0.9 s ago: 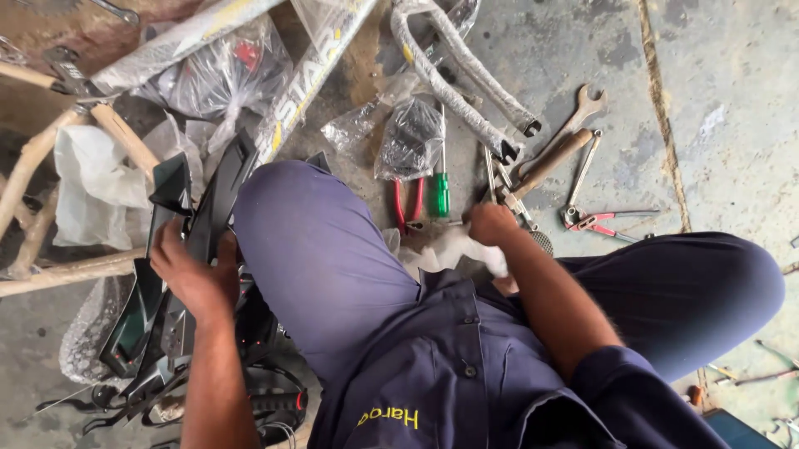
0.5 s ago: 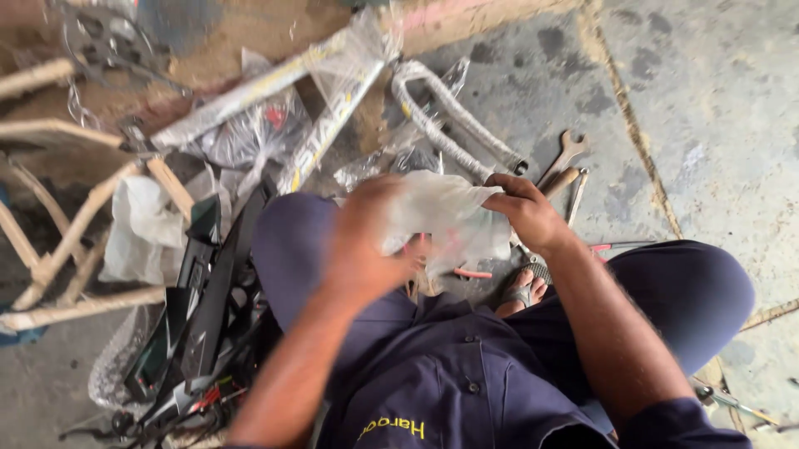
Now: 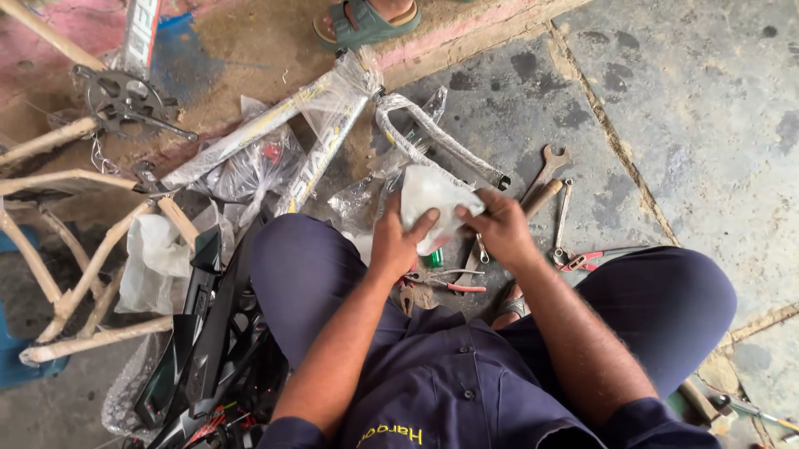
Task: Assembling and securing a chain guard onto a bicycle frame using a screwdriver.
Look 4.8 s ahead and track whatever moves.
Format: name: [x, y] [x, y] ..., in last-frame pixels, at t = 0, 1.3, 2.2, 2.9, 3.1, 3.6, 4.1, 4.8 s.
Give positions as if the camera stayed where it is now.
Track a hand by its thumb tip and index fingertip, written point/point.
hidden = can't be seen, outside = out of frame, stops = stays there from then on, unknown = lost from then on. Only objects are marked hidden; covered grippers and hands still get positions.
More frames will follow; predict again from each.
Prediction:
white translucent plastic bag: [437, 206] [455, 199] [413, 194] [172, 194] [217, 201] [203, 201] stops
red V-shaped reflector: hidden hidden hidden hidden hidden [354, 247] [381, 234] [437, 209]
black plastic mudguard: [227, 306] [227, 306] [227, 306] [227, 306] [227, 306] [227, 306] [221, 320] [226, 343]
left hand: [430, 212]/[416, 199] [493, 226]/[489, 172] [401, 199]/[399, 179] [197, 207]/[164, 192] [212, 194]/[166, 194] [190, 312]/[175, 311] [195, 302]/[172, 302] [260, 303]/[231, 286]
right hand: [455, 217]/[458, 194] [482, 215]/[480, 204] [453, 242]/[459, 212] [429, 254]/[427, 238] [432, 286]/[429, 267] [390, 270]/[379, 261] [403, 282]/[390, 271] [447, 224]/[449, 207]

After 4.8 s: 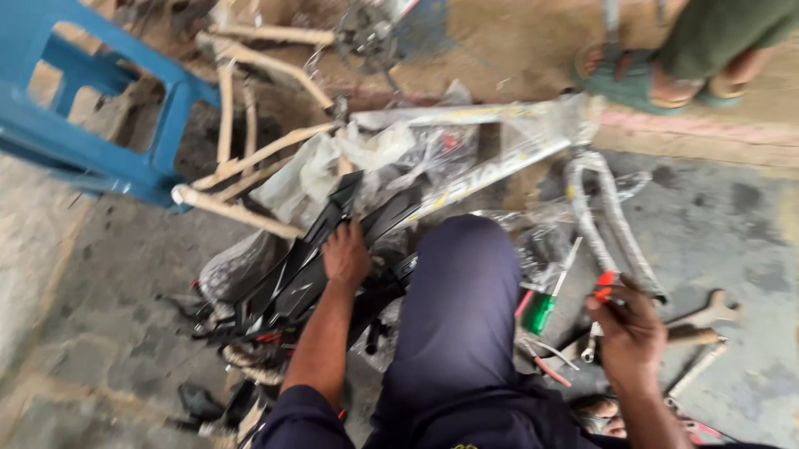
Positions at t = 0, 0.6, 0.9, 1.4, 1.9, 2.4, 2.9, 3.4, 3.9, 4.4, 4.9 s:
red V-shaped reflector: [605, 286] [617, 306] [611, 314] [594, 314] [591, 327] [584, 333] [571, 327] [565, 332] [424, 276] hidden hidden
black plastic mudguard: [327, 264] [440, 283] [489, 332] [495, 346] [491, 363] [482, 371] [473, 371] [468, 378] [350, 309] [240, 318] [245, 315]
left hand: [371, 251]/[360, 223] [450, 338]/[403, 260] [487, 377]/[462, 304] [488, 383]/[467, 319] [583, 330]/[587, 318] [574, 331]/[562, 323] [562, 332]/[562, 323] [547, 334]/[559, 322] [424, 272]/[405, 233] [339, 291]/[311, 259] [341, 255]/[303, 221]
right hand: [602, 305]/[617, 291] [630, 317]/[639, 303] [628, 331]/[632, 319] [600, 328]/[616, 320] [588, 341]/[627, 316] [575, 346]/[566, 319] [562, 348]/[566, 338] [562, 351]/[566, 339] [586, 338]/[588, 317] [576, 319]/[578, 305] [564, 330]/[568, 316]

